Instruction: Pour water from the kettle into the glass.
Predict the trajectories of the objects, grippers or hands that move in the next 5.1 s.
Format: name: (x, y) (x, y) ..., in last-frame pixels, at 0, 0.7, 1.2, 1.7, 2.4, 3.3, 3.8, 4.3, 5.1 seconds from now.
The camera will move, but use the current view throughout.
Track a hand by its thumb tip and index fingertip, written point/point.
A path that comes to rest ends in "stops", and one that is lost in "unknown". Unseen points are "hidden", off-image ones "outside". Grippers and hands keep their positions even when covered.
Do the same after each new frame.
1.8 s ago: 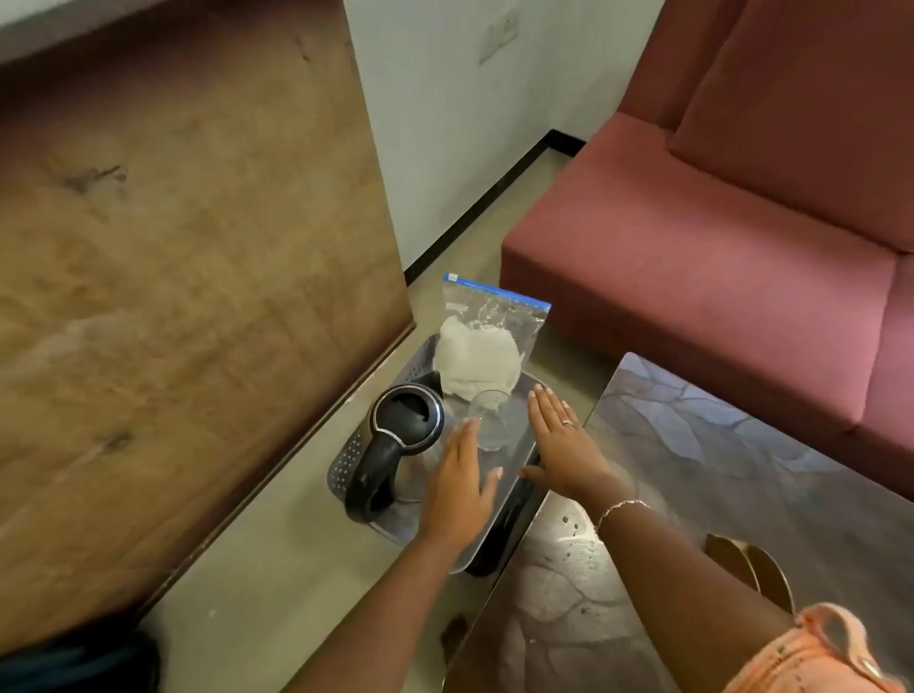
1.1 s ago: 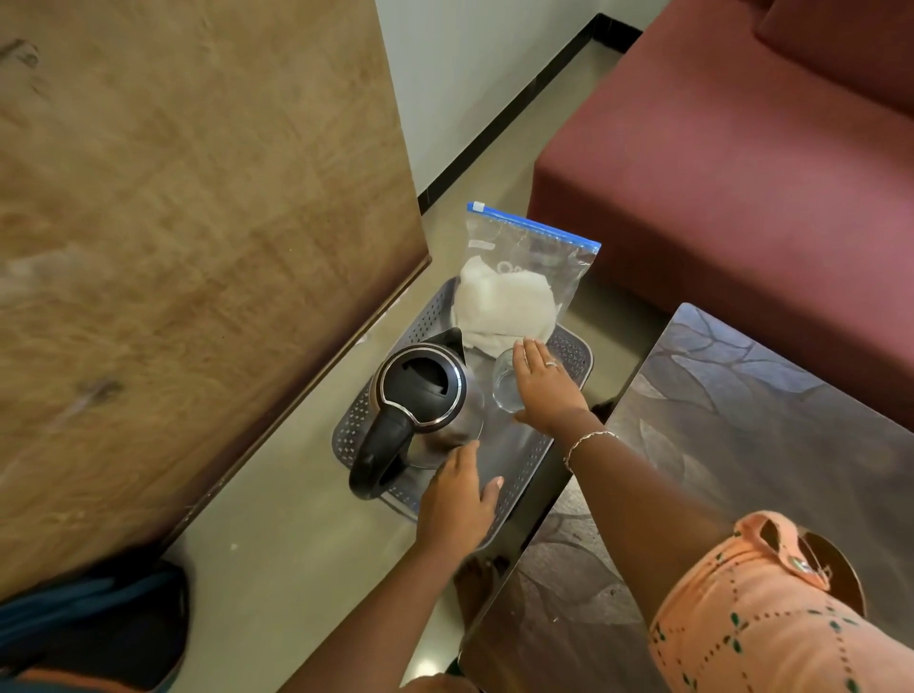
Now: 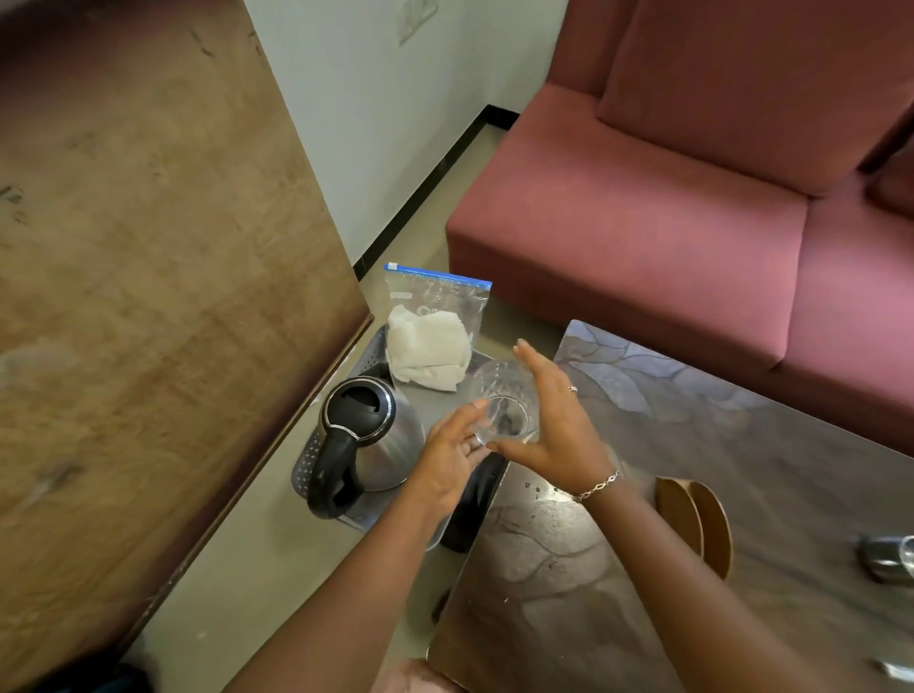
clear drinking glass: (504, 403) (569, 436) (570, 438) (663, 446) outside outside outside outside outside
steel kettle with black handle: (366, 434) (366, 434) (370, 432) (383, 417) (602, 421) outside outside outside outside
left hand: (494, 408)/(498, 403) (416, 449)/(333, 411) (354, 496)/(341, 480) (336, 465)/(328, 439) (514, 384)/(547, 297) outside outside unknown
right hand: (483, 440)/(517, 341) (529, 476)/(576, 387) (540, 477)/(583, 382) (604, 485)/(660, 384) (905, 645)/outside outside outside outside outside

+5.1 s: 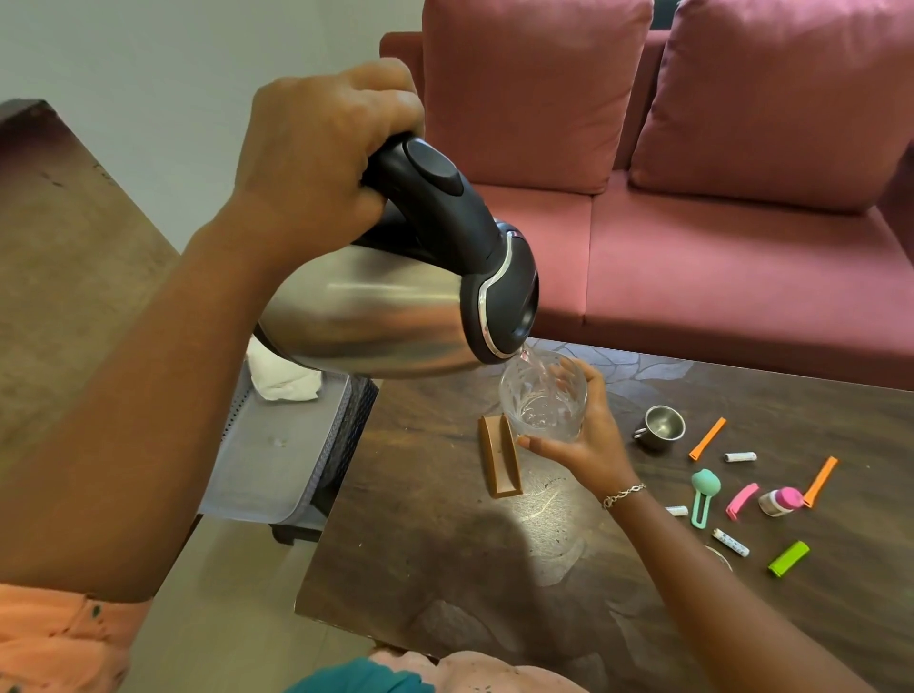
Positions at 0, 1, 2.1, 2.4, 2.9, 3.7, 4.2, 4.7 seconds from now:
clear drinking glass: (543, 397) (552, 411) (554, 411) (553, 413) stops
steel kettle with black handle: (403, 286) (413, 285) (409, 269) (405, 270) (394, 273) (400, 272) (399, 259) (395, 265)
left hand: (405, 154)/(407, 147) (413, 150)/(418, 144) (423, 128)/(423, 121) (417, 129)/(417, 120) (414, 133)/(408, 127) (428, 136)/(418, 124) (427, 117)/(423, 107) (432, 118)/(421, 103)
right hand: (516, 441)/(554, 363) (524, 455)/(564, 378) (527, 455)/(567, 378) (525, 459)/(567, 381) stops

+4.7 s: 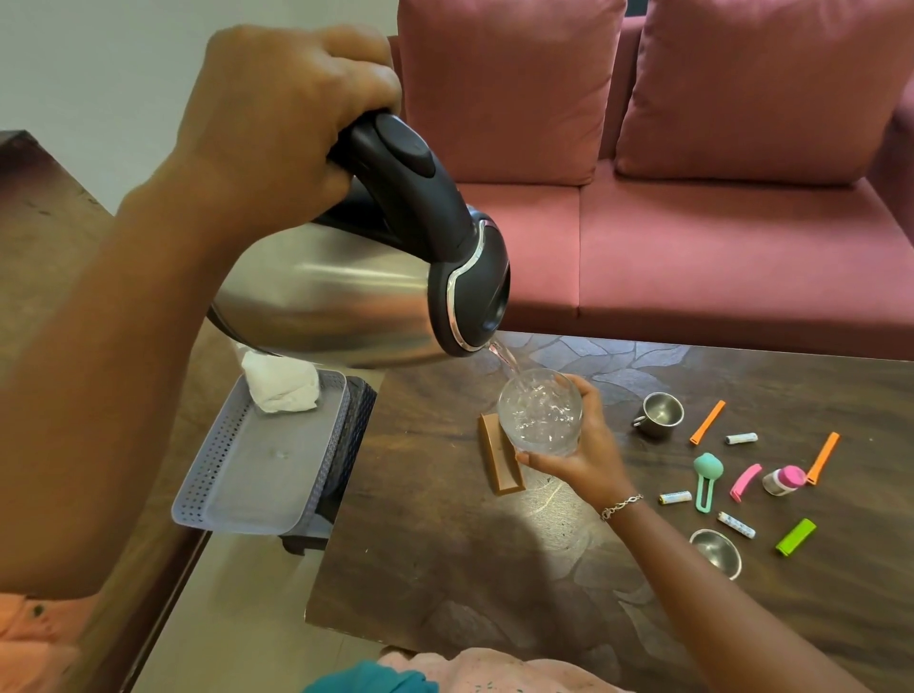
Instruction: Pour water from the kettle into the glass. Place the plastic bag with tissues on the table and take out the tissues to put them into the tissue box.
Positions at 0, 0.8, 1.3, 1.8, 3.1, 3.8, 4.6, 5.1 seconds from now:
clear drinking glass: (540, 413) (531, 397) (476, 373) (337, 344) (188, 341) (236, 347) (421, 366) (507, 363)
steel kettle with black handle: (366, 272) (370, 293) (323, 315) (225, 368) (225, 444) (231, 455) stops
left hand: (387, 124)/(378, 109) (320, 159)/(332, 152) (201, 224)/(202, 198) (135, 360)/(109, 343) (195, 475)/(172, 464) (208, 464)/(165, 476) (403, 367)/(424, 377) (488, 365)/(499, 375)
right hand: (514, 460)/(551, 380) (506, 444)/(544, 366) (450, 425)/(494, 343) (323, 396)/(370, 319) (188, 394)/(237, 314) (232, 398)/(277, 321) (401, 419)/(443, 339) (485, 415)/(513, 313)

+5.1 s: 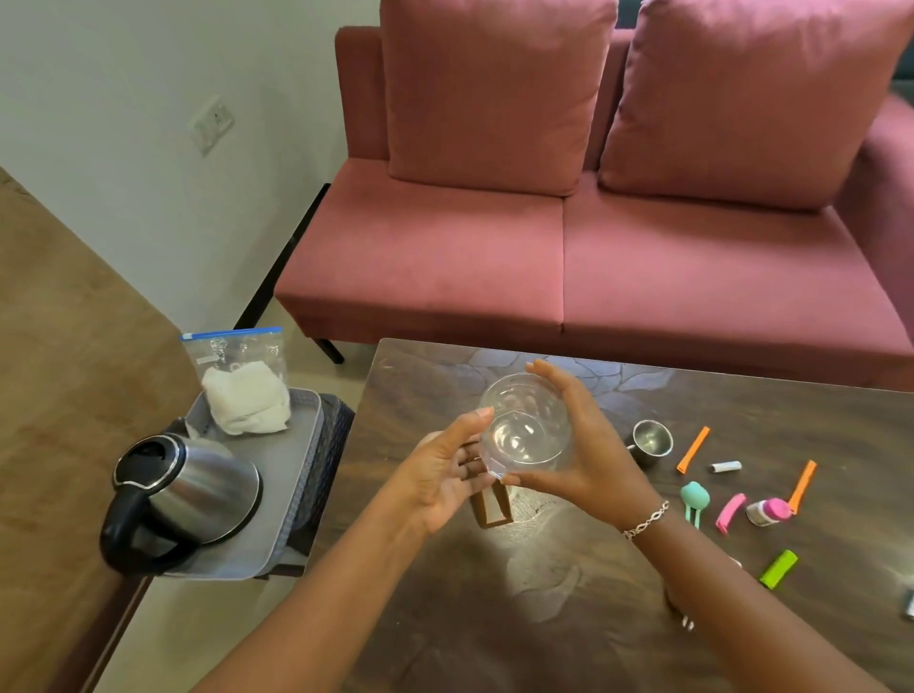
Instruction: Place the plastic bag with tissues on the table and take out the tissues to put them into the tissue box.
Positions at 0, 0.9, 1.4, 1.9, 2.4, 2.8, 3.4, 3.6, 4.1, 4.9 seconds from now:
clear drinking glass: (523, 424) (578, 410) (571, 412) (573, 416) stops
left hand: (501, 425)/(506, 427) (536, 462)/(509, 383) (528, 443)/(520, 380) (526, 439)/(521, 379) (503, 452)/(496, 391) (436, 457)/(426, 392) (278, 423)/(245, 381) (226, 395)/(199, 370) (196, 381)/(180, 364) (151, 371)/(97, 350)
right hand: (496, 481)/(526, 363) (572, 432)/(580, 375) (567, 425)/(579, 379) (571, 431)/(582, 383) (552, 423)/(569, 378) (480, 429)/(494, 388) (321, 410)/(340, 371) (289, 395)/(310, 374) (262, 354)/(297, 340) (217, 329)/(206, 326)

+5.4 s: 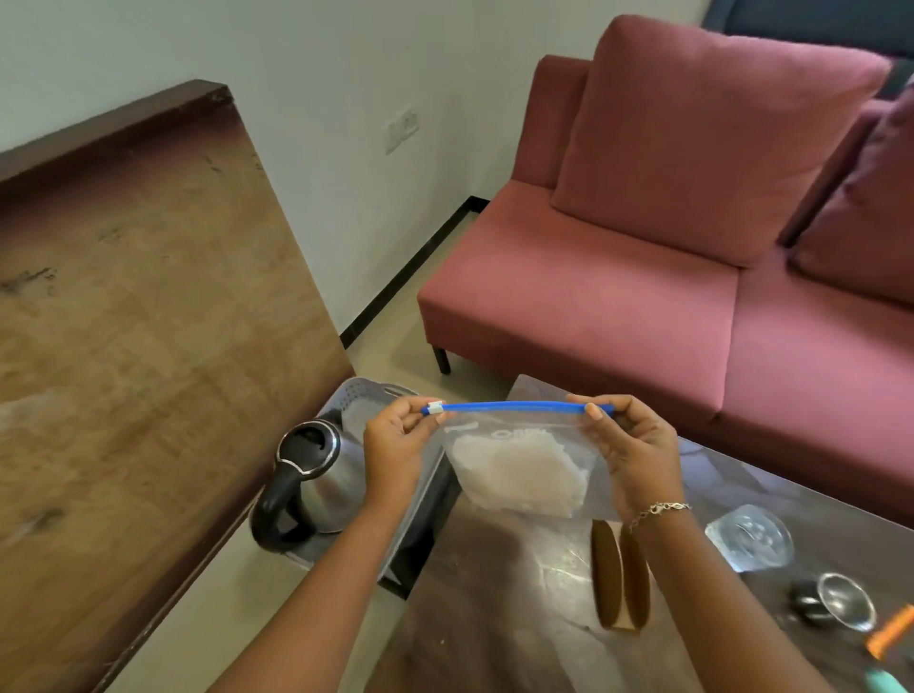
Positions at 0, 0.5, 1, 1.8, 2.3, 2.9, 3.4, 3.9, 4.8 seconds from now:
blue-zip plastic bag of tissues: (520, 460) (621, 534) (677, 610) (716, 573) (804, 551) (742, 517) (749, 529) (751, 540) (749, 552)
left hand: (448, 417)/(445, 410) (637, 503)/(650, 503) (732, 570)/(730, 558) (717, 551)/(710, 529) (807, 531)/(810, 514) (815, 510)/(818, 522) (840, 532)/(846, 528) (830, 544)/(833, 529) (814, 538)/(823, 519)
right hand: (591, 410)/(592, 408) (696, 538)/(689, 484) (730, 572)/(729, 565) (907, 577)/(902, 574) outside (830, 519)/(819, 508) (855, 530)/(853, 518) (832, 547)/(840, 530) (820, 548)/(879, 531)

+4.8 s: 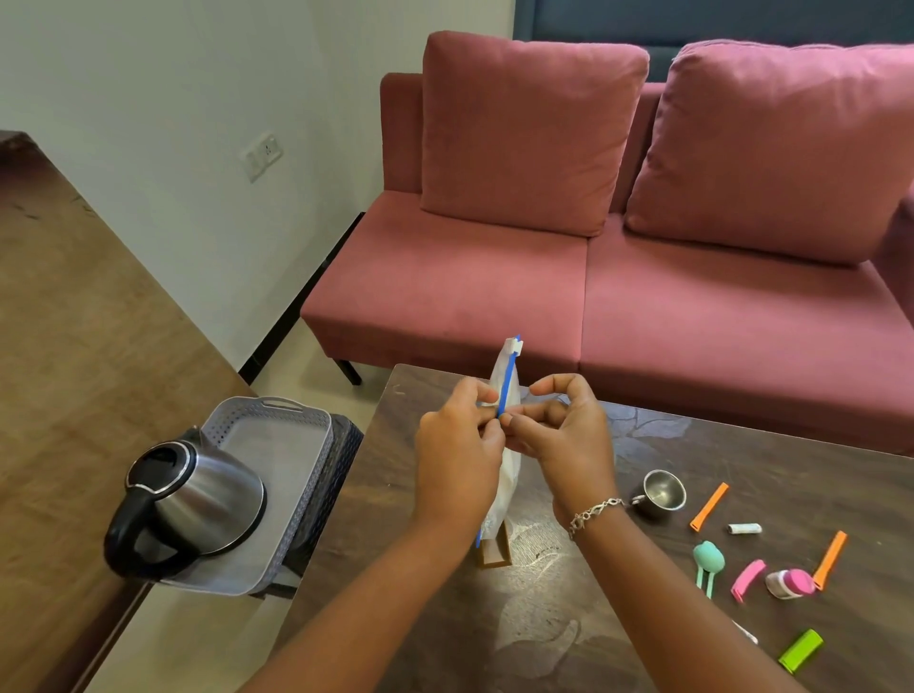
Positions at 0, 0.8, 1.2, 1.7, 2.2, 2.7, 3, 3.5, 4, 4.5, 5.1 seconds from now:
blue-zip plastic bag of tissues: (503, 447) (483, 464) (487, 436) (482, 431) (472, 434) (480, 436) (486, 442) (492, 426) (488, 418) (480, 446) (467, 461)
white tissue: hidden hidden hidden hidden hidden hidden hidden hidden hidden (483, 407) (527, 390)
left hand: (492, 411)/(498, 396) (435, 408)/(453, 397) (432, 426)/(461, 386) (451, 443)/(473, 387) (439, 458)/(460, 400) (450, 463)/(470, 419) (460, 463)/(474, 422) (474, 462)/(486, 416) (476, 452)/(488, 409) (446, 433)/(462, 373) (444, 438)/(471, 380)
right hand: (500, 418)/(527, 393) (530, 425)/(519, 420) (531, 436)/(522, 417) (499, 461)/(472, 426) (475, 459)/(470, 452) (491, 448)/(487, 464) (497, 451)/(486, 453) (501, 508)/(494, 476) (494, 422)/(487, 420) (497, 411)/(482, 415) (573, 347)/(555, 334)

